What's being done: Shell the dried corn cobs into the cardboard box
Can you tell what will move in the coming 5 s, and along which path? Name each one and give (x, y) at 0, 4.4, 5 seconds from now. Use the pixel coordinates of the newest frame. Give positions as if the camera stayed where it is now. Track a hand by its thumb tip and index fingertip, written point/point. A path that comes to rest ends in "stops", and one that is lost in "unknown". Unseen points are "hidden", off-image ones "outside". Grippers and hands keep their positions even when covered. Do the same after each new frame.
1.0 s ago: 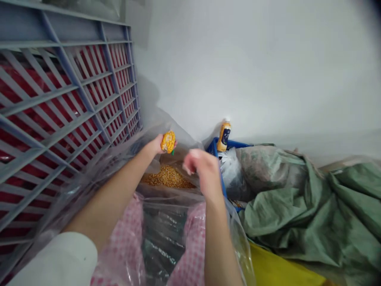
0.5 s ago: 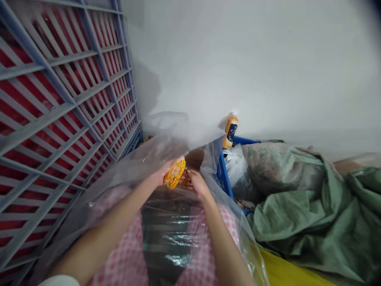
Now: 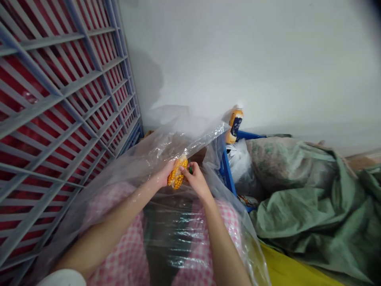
right hand: (182, 167)/(186, 168) (187, 173)/(191, 184) (187, 170)/(190, 183)

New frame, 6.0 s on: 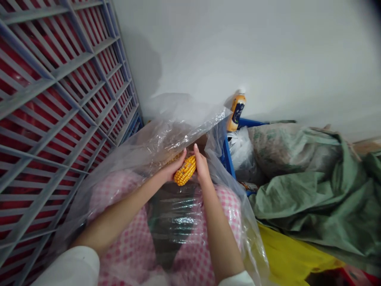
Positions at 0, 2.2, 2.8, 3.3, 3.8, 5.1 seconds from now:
dried yellow corn cob: (185, 170) (189, 169) (188, 169) (190, 168) (191, 166) (192, 165)
right hand: (195, 147)/(188, 155) (202, 151)/(201, 156) (200, 154)/(200, 159) (193, 151)/(193, 153) (197, 151)/(196, 153) (198, 153)/(199, 154)

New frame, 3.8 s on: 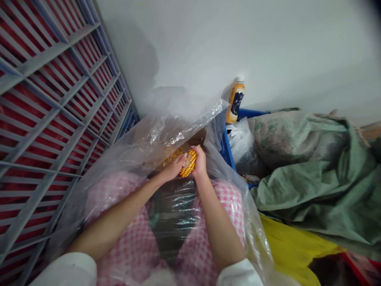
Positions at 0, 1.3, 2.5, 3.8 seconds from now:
left hand: (187, 154)/(190, 163) (189, 159)/(188, 166) (190, 156)/(190, 162) (195, 158)/(193, 160)
right hand: (195, 147)/(194, 148) (196, 148)/(197, 150) (196, 145)/(195, 150) (204, 145)/(195, 148)

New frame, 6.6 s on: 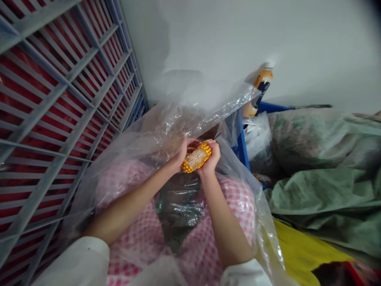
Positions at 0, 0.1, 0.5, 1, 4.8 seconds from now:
dried yellow corn cob: (196, 157) (195, 157) (195, 161) (206, 157) hidden
small green-handled screwdriver: hidden hidden (216, 141) (222, 134) (194, 149)
left hand: (186, 134)/(201, 143) (184, 135)/(199, 144) (186, 137)/(198, 146) (194, 138)/(199, 150) unknown

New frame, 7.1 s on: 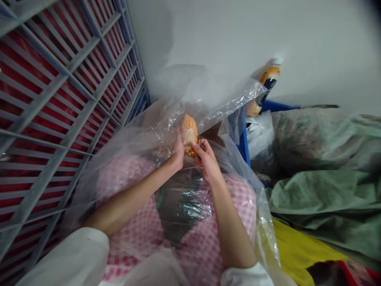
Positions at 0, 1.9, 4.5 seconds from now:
small green-handled screwdriver: (201, 145) (200, 145) (199, 153)
right hand: (191, 142)/(198, 147) (191, 142)/(193, 139) (195, 140)/(193, 145)

